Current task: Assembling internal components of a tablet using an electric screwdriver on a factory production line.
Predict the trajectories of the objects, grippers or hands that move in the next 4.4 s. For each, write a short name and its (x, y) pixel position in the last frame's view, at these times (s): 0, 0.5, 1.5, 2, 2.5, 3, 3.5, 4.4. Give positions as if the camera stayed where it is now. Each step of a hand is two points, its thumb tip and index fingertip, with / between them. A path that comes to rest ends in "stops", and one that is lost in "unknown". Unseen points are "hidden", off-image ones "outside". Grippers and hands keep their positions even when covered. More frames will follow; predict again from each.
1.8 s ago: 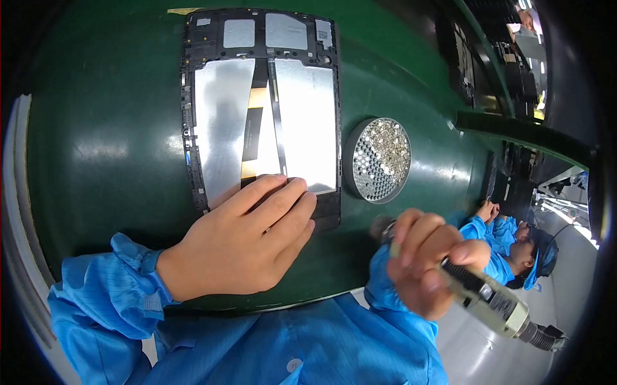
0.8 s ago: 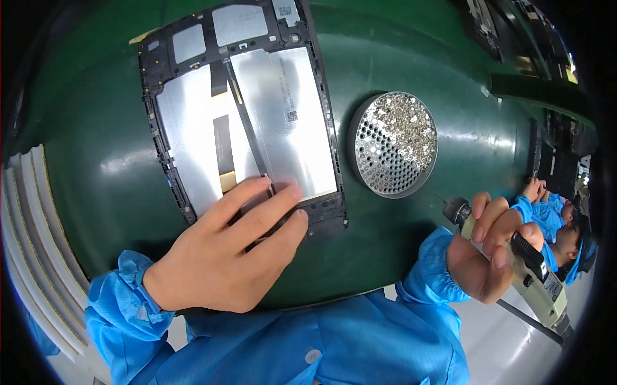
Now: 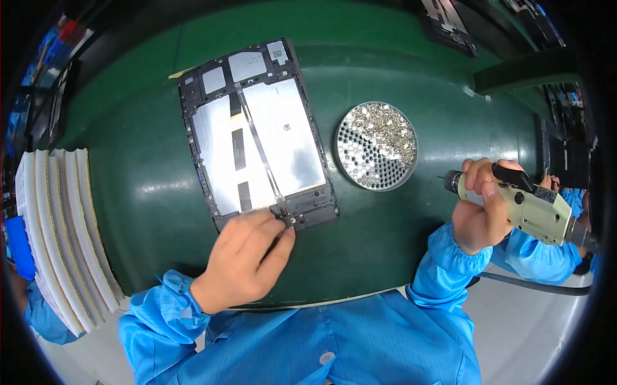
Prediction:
pale green electric screwdriver: (521, 205) (526, 205) (524, 201) (523, 195) (530, 160) (495, 158) (479, 151) (536, 196)
open black tablet chassis: (258, 140) (289, 139) (285, 138) (276, 37) outside stops
left hand: (276, 245)/(287, 235) (303, 252)/(308, 244) (307, 250)/(308, 236) (240, 144)/(246, 113) (262, 81)/(269, 58) (275, 95)/(278, 71) (278, 97)/(279, 73) (310, 63)/(301, 43)
right hand: (490, 190)/(505, 159) (493, 188)/(512, 157) (494, 189)/(510, 157) (494, 178)/(511, 145) (503, 153)/(508, 116) (428, 145)/(450, 102) (416, 146)/(437, 103) (512, 178)/(525, 154)

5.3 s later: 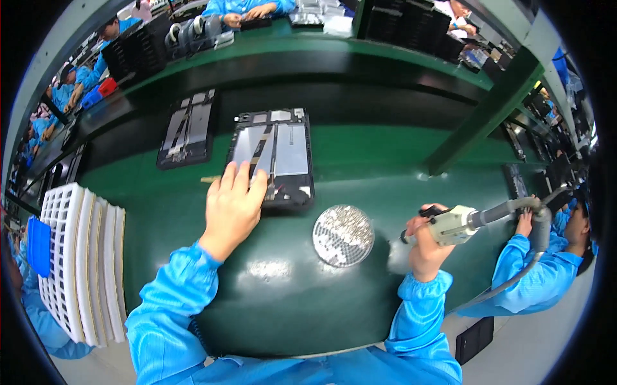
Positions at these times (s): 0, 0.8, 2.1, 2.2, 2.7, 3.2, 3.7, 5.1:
pale green electric screwdriver: (446, 227) (456, 228) (305, 297) (303, 297) (302, 293) (329, 297) (372, 237) (306, 291)
open black tablet chassis: (271, 157) (258, 234) (276, 241) (276, 242) (279, 241) (279, 238) (269, 239) (276, 234)
left hand: (253, 192)/(261, 173) (275, 313)/(286, 303) (289, 299)/(293, 292) (289, 299)/(291, 291) (290, 300)/(293, 291) (291, 299)/(298, 289) (294, 298)/(303, 288) (287, 296)/(288, 291)
right hand: (419, 220)/(431, 206) (424, 222)/(429, 201) (293, 311)/(304, 285) (292, 309)/(303, 284) (291, 305)/(302, 280) (312, 312)/(319, 283) (356, 243)/(365, 210) (295, 304)/(303, 277)

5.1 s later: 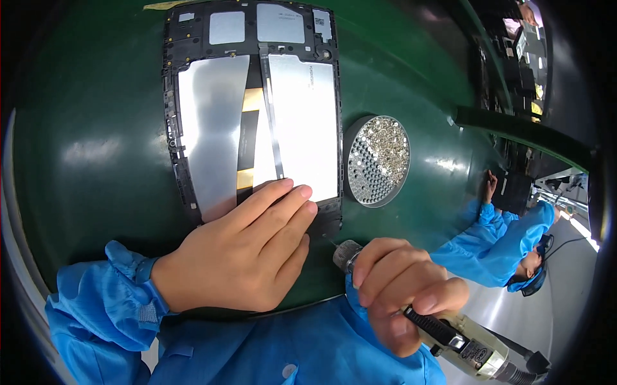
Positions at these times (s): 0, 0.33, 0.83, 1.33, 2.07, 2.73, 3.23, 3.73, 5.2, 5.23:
pale green electric screwdriver: (443, 332) (426, 336) (422, 335) (459, 370) (452, 378) (499, 239) (496, 238) (493, 236) (486, 251) (484, 248)
open black tablet chassis: (255, 120) (251, 121) (253, 123) (258, 134) (262, 133) (267, 124) (284, 123) (291, 126) outside outside
left hand: (291, 247)/(293, 239) (292, 246)/(292, 238) (296, 246)/(293, 238) (287, 246)/(302, 233) (284, 247)/(304, 232) (284, 255)/(294, 246) (281, 257)/(288, 251) (276, 257)/(285, 252) (262, 81)/(283, 45) (262, 81)/(285, 45)
right hand: (391, 328)/(432, 303) (359, 319)/(400, 299) (355, 313)/(391, 291) outside/(510, 383) outside/(494, 377) (491, 220)/(497, 195) (488, 222)/(492, 198) (486, 216)/(489, 192) (456, 227)/(477, 202) (449, 225)/(471, 199)

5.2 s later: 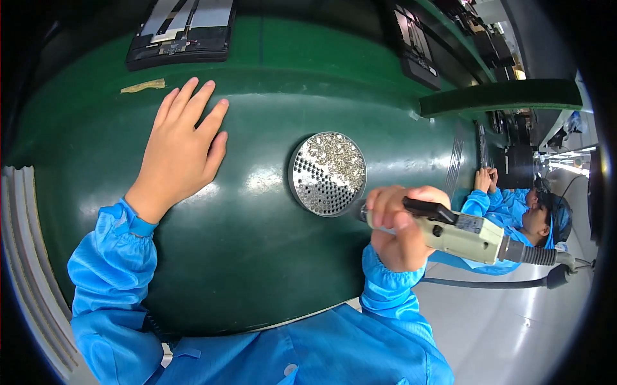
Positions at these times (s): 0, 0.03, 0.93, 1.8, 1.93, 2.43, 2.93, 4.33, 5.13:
pale green electric screwdriver: (448, 232) (442, 229) (432, 223) (460, 210) (457, 212) (453, 207) (454, 204) (443, 192) (415, 186)
open black tablet chassis: (415, 44) (415, 44) (415, 44) (415, 44) (415, 44) (415, 44) (415, 44) (415, 44) (360, 14)
left hand: (214, 134)/(222, 102) (214, 134)/(223, 101) (216, 132)/(219, 101) (313, 213)/(330, 138) (307, 212)/(325, 137) (301, 207)/(315, 138) (296, 206)/(309, 141) (305, 164)/(299, 129) (339, 59)/(341, 37)
right hand: (404, 216)/(423, 185) (394, 216)/(412, 184) (371, 210)/(395, 181) (424, 187)/(441, 173) (421, 190)/(439, 177) (418, 187)/(435, 174) (418, 183)/(434, 171) (409, 178)/(427, 165) (387, 175)/(410, 165)

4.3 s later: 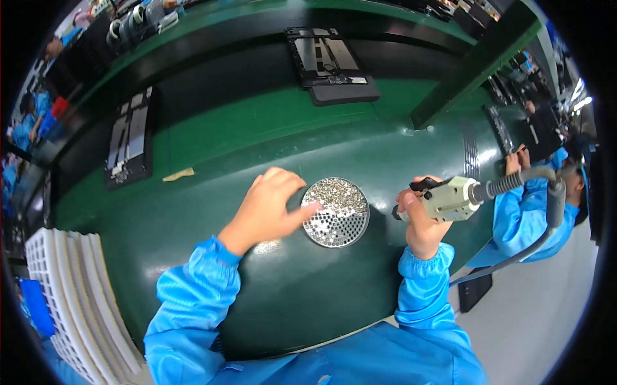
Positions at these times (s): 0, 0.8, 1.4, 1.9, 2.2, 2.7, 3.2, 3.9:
pale green electric screwdriver: (443, 200) (417, 204) (421, 202) (424, 197) (427, 196) (442, 194) (451, 196) (451, 193)
open black tablet chassis: (329, 64) (338, 61) (324, 67) (314, 62) (275, 92) (232, 253) stops
left hand: (314, 212)/(304, 185) (329, 110)/(324, 89) (302, 114)/(311, 94) (296, 94)/(310, 70) (249, 132)/(261, 103) (252, 305)/(251, 277) (289, 302)/(283, 268) (256, 309)/(248, 282)
right hand: (406, 198)/(420, 180) (386, 202)/(404, 186) (392, 198)/(406, 185) (395, 196)/(408, 182) (394, 196)/(413, 178) (405, 190)/(416, 173) (415, 188)/(423, 172) (416, 188)/(423, 170)

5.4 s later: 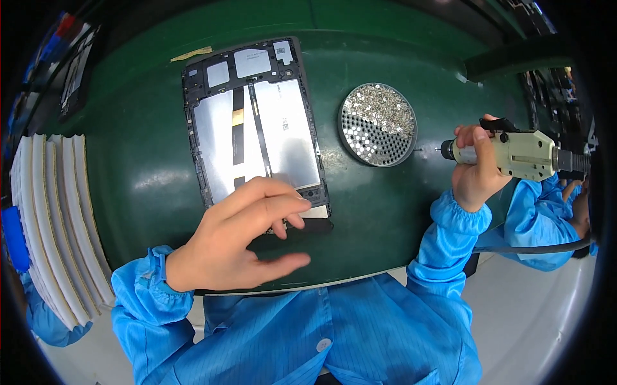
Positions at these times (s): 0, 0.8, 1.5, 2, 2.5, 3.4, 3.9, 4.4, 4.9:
pale green electric screwdriver: (513, 154) (512, 154) (513, 154) (512, 156) (520, 159) (426, 254) (415, 259) (495, 218) (505, 167)
open black tablet chassis: (255, 138) (256, 137) (255, 139) (254, 139) (254, 137) (253, 128) (252, 130) (253, 119) (259, 127)
left hand: (299, 261)/(311, 216) (283, 253)/(292, 248) (301, 233)/(303, 224) (299, 234)/(304, 222) (300, 233)/(310, 216) (318, 217)/(320, 200) (320, 219)/(318, 202) (302, 236)/(318, 203) (270, 240)/(259, 181)
right hand: (478, 130)/(489, 115) (478, 130)/(489, 115) (483, 130)/(488, 114) (483, 132)/(488, 113) (489, 137)/(494, 115) (373, 249)/(404, 207) (358, 251)/(388, 214) (459, 230)/(489, 164) (460, 161)/(478, 120)

